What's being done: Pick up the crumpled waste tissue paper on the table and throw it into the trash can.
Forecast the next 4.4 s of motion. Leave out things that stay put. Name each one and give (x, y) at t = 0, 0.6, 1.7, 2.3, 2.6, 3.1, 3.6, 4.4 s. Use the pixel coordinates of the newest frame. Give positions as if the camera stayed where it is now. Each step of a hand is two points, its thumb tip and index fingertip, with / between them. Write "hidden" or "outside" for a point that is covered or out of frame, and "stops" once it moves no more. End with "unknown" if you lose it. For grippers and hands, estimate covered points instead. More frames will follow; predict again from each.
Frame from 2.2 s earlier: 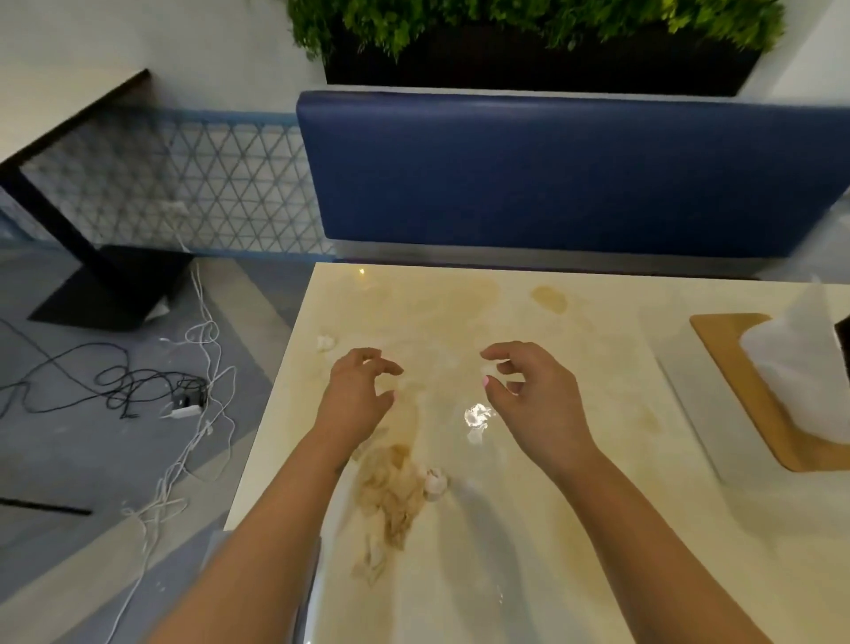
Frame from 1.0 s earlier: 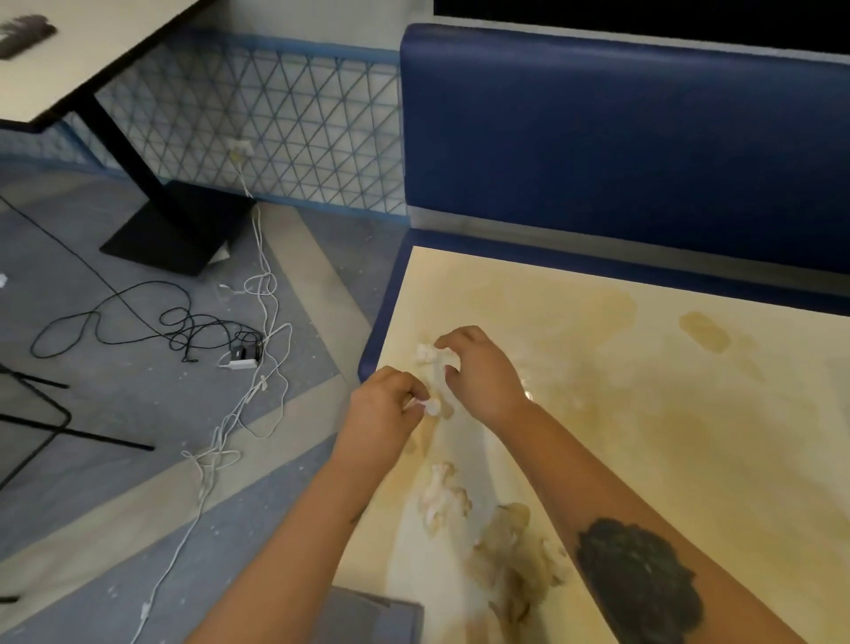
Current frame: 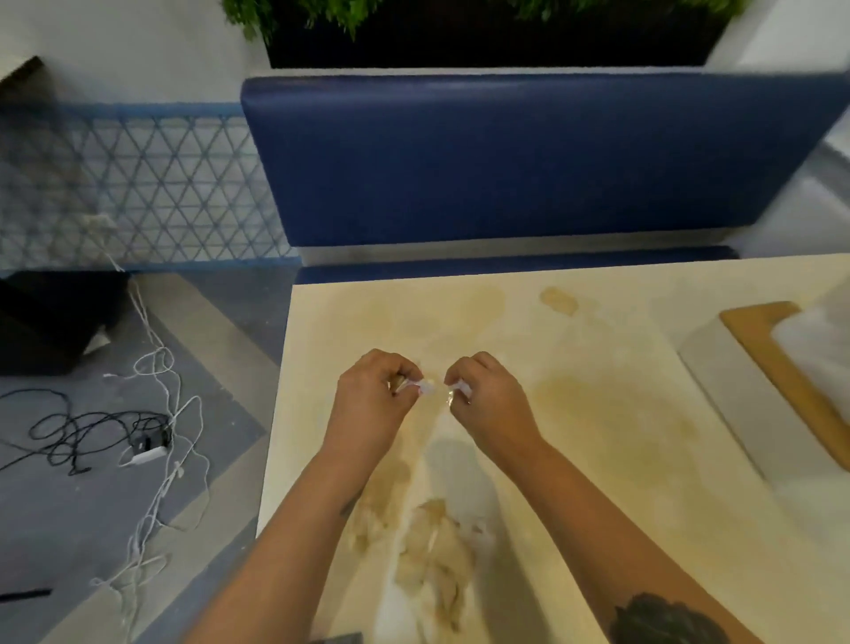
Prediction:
small white tissue wad: (460, 389) (816, 455) outside outside outside hidden hidden hidden
small white tissue wad: (418, 386) (752, 440) outside outside hidden hidden hidden hidden
left hand: (420, 386)/(418, 381) (753, 445)/(760, 439) outside outside outside outside outside outside
right hand: (462, 397)/(449, 384) (804, 457)/(801, 440) outside outside outside outside outside outside

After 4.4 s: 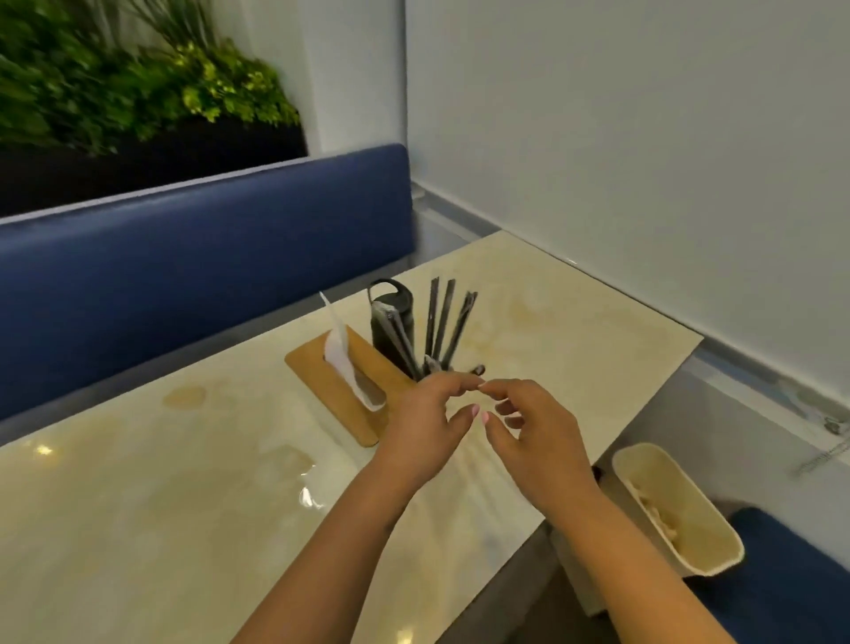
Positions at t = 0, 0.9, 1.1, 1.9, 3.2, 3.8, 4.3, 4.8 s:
flat brown tissue scrap: (186, 396) (186, 396) (186, 396) (174, 399) (62, 489) (38, 537) (73, 505) (218, 466)
large crumpled brown-soaked tissue: outside outside outside outside outside outside outside (147, 577)
left hand: (477, 404)/(487, 381) (94, 485)/(103, 461) (83, 474)/(92, 451) (62, 472)/(71, 451) outside outside outside (175, 556)/(181, 542)
right hand: (482, 412)/(475, 386) (154, 440)/(149, 418) (161, 424)/(154, 400) (181, 408)/(178, 408) (90, 503)/(54, 497) (68, 550)/(27, 545) (102, 522)/(60, 518) (235, 493)/(209, 483)

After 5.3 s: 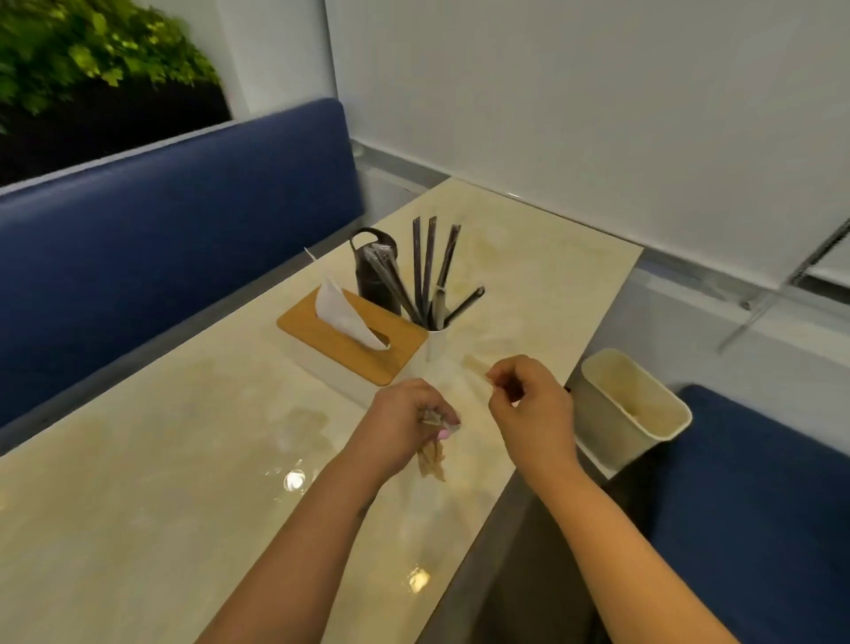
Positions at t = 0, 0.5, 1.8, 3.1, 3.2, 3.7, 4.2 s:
flat brown tissue scrap: (478, 368) (691, 363) (718, 332) hidden hidden hidden hidden
large crumpled brown-soaked tissue: (433, 447) (605, 397) (655, 365) (661, 361) (661, 361) hidden hidden
left hand: (448, 434)/(456, 424) (622, 384)/(634, 377) (663, 353)/(667, 348) (663, 339)/(669, 333) (665, 337)/(671, 329) (643, 339)/(648, 325) (524, 342)/(527, 323)
right hand: (497, 388)/(488, 377) (700, 368)/(699, 356) (728, 348)/(723, 338) (688, 347)/(684, 339) (690, 343)/(686, 333) (669, 341)/(669, 328) (530, 346)/(527, 330)

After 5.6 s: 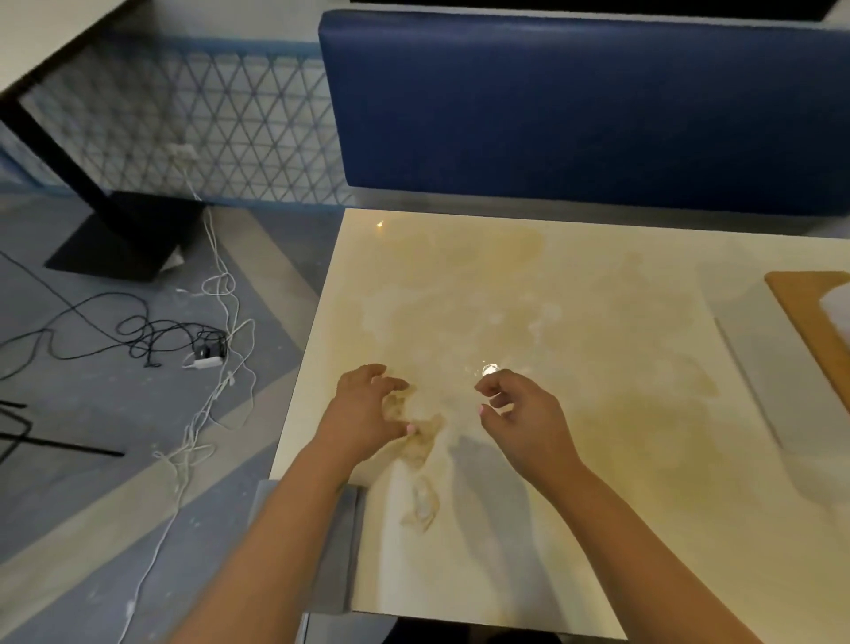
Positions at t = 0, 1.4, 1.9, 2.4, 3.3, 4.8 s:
crumpled brown-stained white tissue: (401, 409) (421, 420) (476, 411) (629, 433) outside hidden
small twisted whitish tissue: (422, 503) (419, 510) (497, 452) (689, 471) outside outside
left hand: (414, 424)/(406, 381) (403, 421)/(413, 421) (449, 409)/(462, 411) (611, 421)/(632, 431) outside outside
right hand: (483, 410)/(475, 392) (425, 518)/(401, 495) (494, 451)/(478, 443) (680, 474)/(670, 456) outside outside

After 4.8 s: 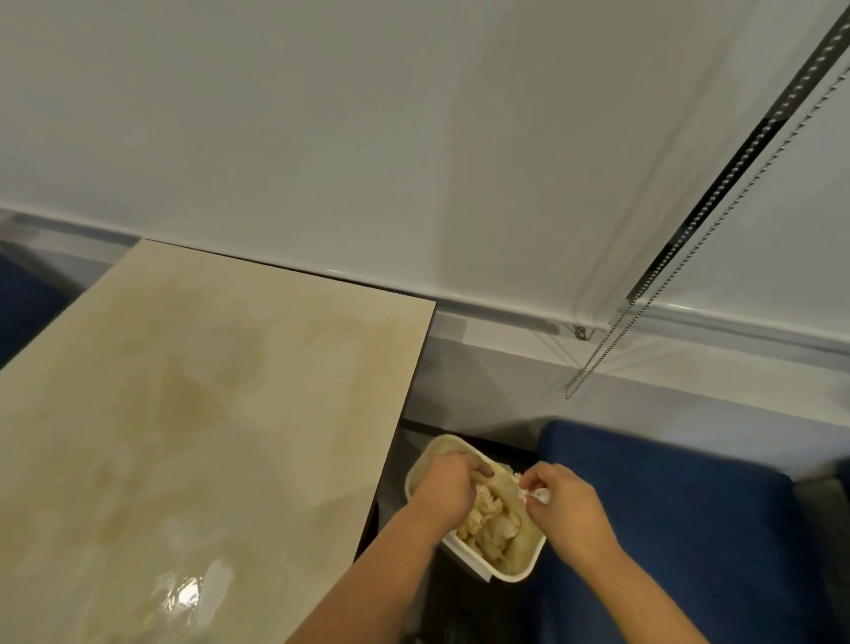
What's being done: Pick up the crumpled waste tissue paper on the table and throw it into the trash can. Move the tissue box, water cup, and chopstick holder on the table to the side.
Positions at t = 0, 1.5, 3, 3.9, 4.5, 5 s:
left hand: (474, 479)/(492, 468) outside outside unknown
right hand: (525, 494)/(517, 489) outside outside unknown

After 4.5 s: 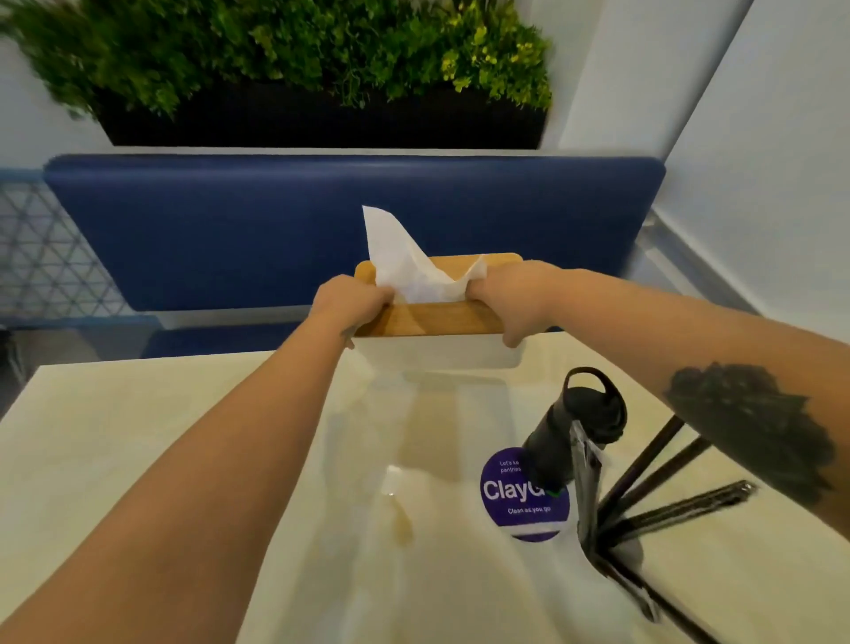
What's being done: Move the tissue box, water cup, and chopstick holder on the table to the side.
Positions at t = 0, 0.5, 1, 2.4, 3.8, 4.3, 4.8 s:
white tissue box with wooden lid: (438, 305) (433, 333) (433, 339) stops
black water bottle with loop handle: (571, 433) (571, 433) (571, 433) (574, 425) (536, 317) stops
left hand: (391, 293)/(368, 296) (399, 327)/(359, 318) (401, 333)/(361, 326) (556, 455)/(548, 398) (557, 317)/(527, 279) (536, 379)/(523, 336) (623, 606)/(626, 539)
right hand: (500, 341)/(464, 298) (494, 360)/(459, 326) (496, 361)/(455, 331) (571, 368)/(573, 380) (551, 270)/(554, 294) (639, 388)/(623, 378) (605, 606)/(592, 518)

